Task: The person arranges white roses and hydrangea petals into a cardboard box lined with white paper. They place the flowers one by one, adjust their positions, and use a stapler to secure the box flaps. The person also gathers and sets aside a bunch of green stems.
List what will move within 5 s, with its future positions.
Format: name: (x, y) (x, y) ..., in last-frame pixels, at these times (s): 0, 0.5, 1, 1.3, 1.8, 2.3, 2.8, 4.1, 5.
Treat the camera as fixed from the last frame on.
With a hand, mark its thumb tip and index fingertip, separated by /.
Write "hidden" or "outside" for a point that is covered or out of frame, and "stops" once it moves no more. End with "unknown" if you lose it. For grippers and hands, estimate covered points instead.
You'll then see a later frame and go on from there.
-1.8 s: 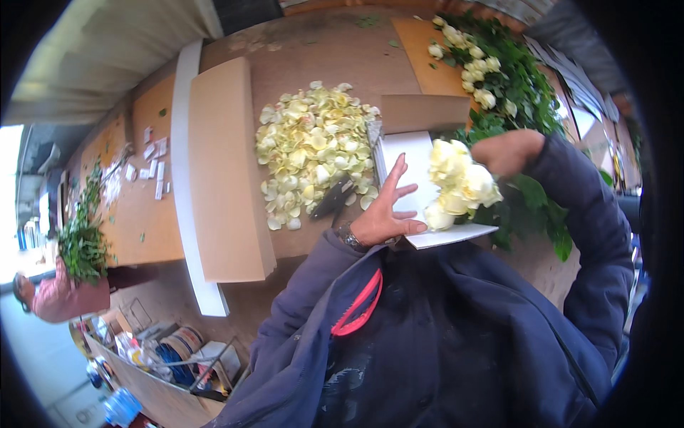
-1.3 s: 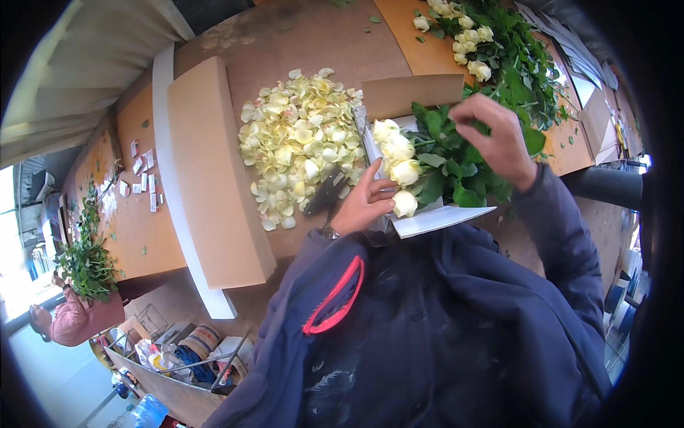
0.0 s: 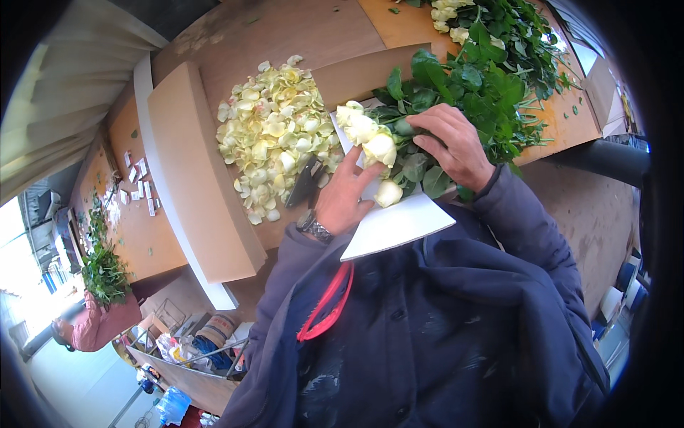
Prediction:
bunch of white roses: (411, 141) (420, 138) (404, 141) (407, 139) (411, 142) (415, 142) (406, 141) (409, 137) (416, 124)
left hand: (370, 202)/(380, 164) (378, 191)/(388, 160) (367, 187)/(368, 162) (380, 203)/(392, 183) (384, 207)/(400, 183) (389, 195)/(406, 169) (375, 173)/(385, 152) (351, 174)/(350, 155) (379, 165)/(371, 148)
right hand: (419, 146)/(412, 124) (439, 150)/(437, 136) (421, 189)/(413, 179) (429, 137)/(419, 136) (445, 122)/(418, 115) (474, 139)/(458, 144) (436, 177)/(430, 181) (418, 181)/(398, 164) (422, 177)/(407, 161)

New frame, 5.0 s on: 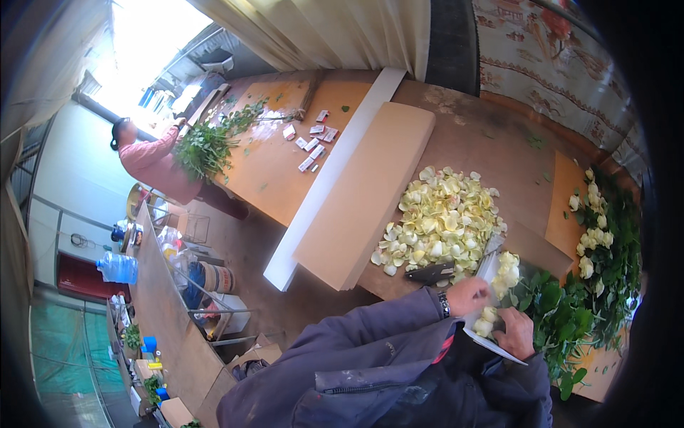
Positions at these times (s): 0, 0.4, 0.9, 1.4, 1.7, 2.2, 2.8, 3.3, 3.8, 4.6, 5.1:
bunch of white roses: (524, 300) (518, 302) (519, 306) (515, 304) (514, 314) (515, 317) (516, 309) stops
left hand: (483, 305)/(487, 290) (489, 290)/(490, 277) (488, 303)/(485, 292) (488, 302)/(488, 287) (488, 301)/(489, 284) (491, 303)/(505, 276) (487, 278)/(494, 261) (503, 275)/(519, 262) (500, 277)/(517, 258) (503, 278)/(518, 264) (473, 273)/(481, 260)
right hand: (497, 335)/(500, 317) (496, 331)/(499, 322) (495, 333)/(498, 320) (516, 293)/(516, 271) (527, 299)/(519, 287) (522, 301)/(520, 291) (521, 290)/(525, 272) (518, 285)/(525, 271) (519, 272)/(522, 267) (526, 270)/(525, 266) (531, 290)/(536, 272)

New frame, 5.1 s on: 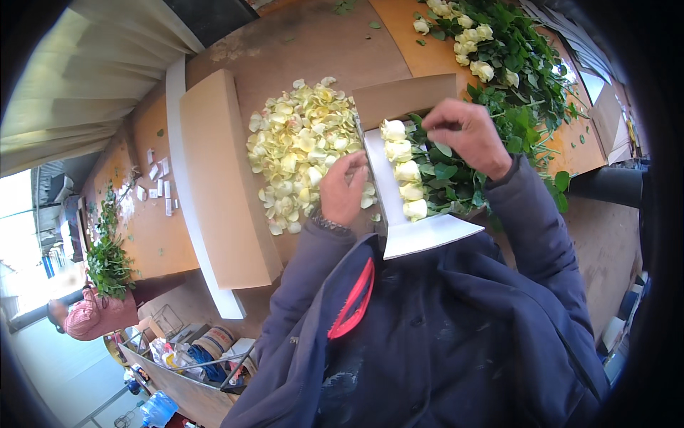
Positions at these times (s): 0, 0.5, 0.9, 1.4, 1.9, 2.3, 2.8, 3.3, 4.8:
left hand: (363, 170)/(360, 152) (409, 217)/(394, 200) (409, 216)/(392, 201) (401, 194)/(400, 173) (391, 184)/(387, 163) (402, 177)/(398, 154) (386, 165)/(375, 145) (395, 154)/(376, 134) (414, 212)/(396, 190)
right hand: (434, 140)/(423, 118) (431, 193)/(423, 174) (426, 191)/(420, 176) (428, 189)/(419, 176) (421, 159)/(404, 147) (422, 138)/(414, 120) (411, 145)/(399, 127) (417, 155)/(398, 127) (421, 152)/(401, 133)

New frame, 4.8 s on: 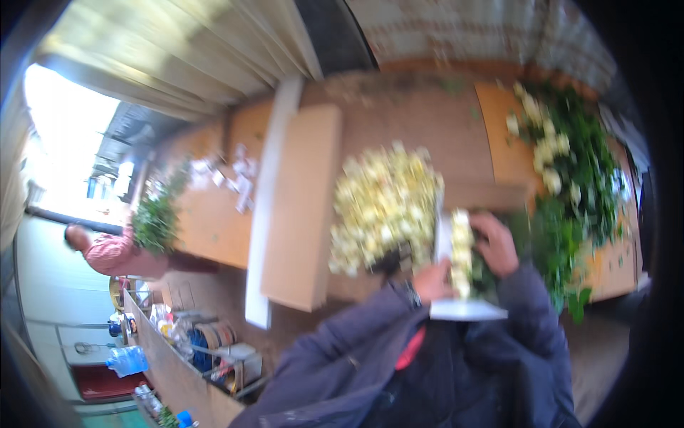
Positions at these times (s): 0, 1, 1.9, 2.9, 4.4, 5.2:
bunch of white roses: (487, 255) (488, 258) (486, 257) (536, 260) stops
white paper liner: (460, 307) (460, 307) (460, 307) (460, 307) (462, 253) (467, 249)
left hand: (455, 293)/(448, 270) (424, 214)/(434, 202) (458, 258)/(443, 219) (435, 242)/(438, 221) (477, 279)/(476, 234) (483, 271)/(479, 227)
right hand: (479, 244)/(470, 223) (490, 265)/(484, 241) (484, 253)/(481, 225) (493, 277)/(480, 251) (480, 258)/(488, 262) (483, 201)/(478, 185)

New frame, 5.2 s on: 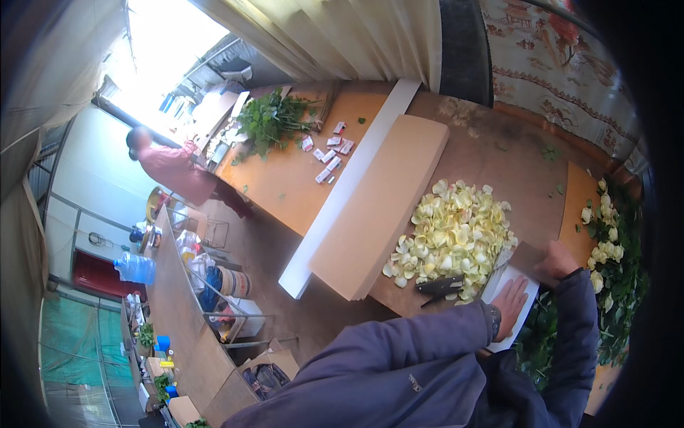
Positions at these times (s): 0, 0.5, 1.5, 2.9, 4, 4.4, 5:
white paper liner: (509, 308) (503, 307) (501, 317) (495, 328) hidden hidden hidden
brown corrugated cardboard wrap: (534, 262) (531, 285) (522, 283) (521, 300) (512, 317) stops
left hand: (510, 334)/(525, 293) (512, 322)/(522, 285) (510, 329)/(524, 303) (455, 341)/(485, 341) (501, 307)/(493, 272) (497, 305)/(492, 275) (493, 302)/(487, 276)
right hand: (539, 271)/(540, 256) (526, 288)/(523, 280) (522, 290)/(520, 283) (506, 307)/(512, 286) (495, 348)/(511, 287) (491, 350)/(510, 293) (489, 345)/(507, 293)

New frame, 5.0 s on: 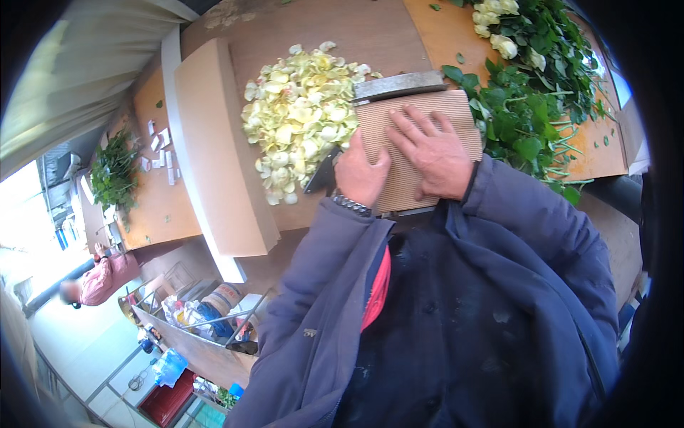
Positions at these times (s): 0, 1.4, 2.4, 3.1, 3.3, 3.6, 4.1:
brown corrugated cardboard wrap: (417, 150) (418, 150) (427, 132) (424, 140) (423, 147) stops
black stapler: (323, 171) (323, 171) (323, 171) (323, 171) (326, 174) (332, 170) (348, 173)
left hand: (385, 150)/(358, 129) (383, 150)/(359, 135) (408, 133)/(367, 109) (366, 136)/(353, 125) (324, 180)/(300, 166) (337, 194)/(313, 175) (343, 192)/(335, 178)
right hand: (422, 192)/(391, 130) (426, 191)/(387, 133) (438, 184)/(398, 124) (444, 183)/(416, 137) (449, 176)/(416, 139) (449, 182)/(416, 141) (445, 182)/(414, 142)

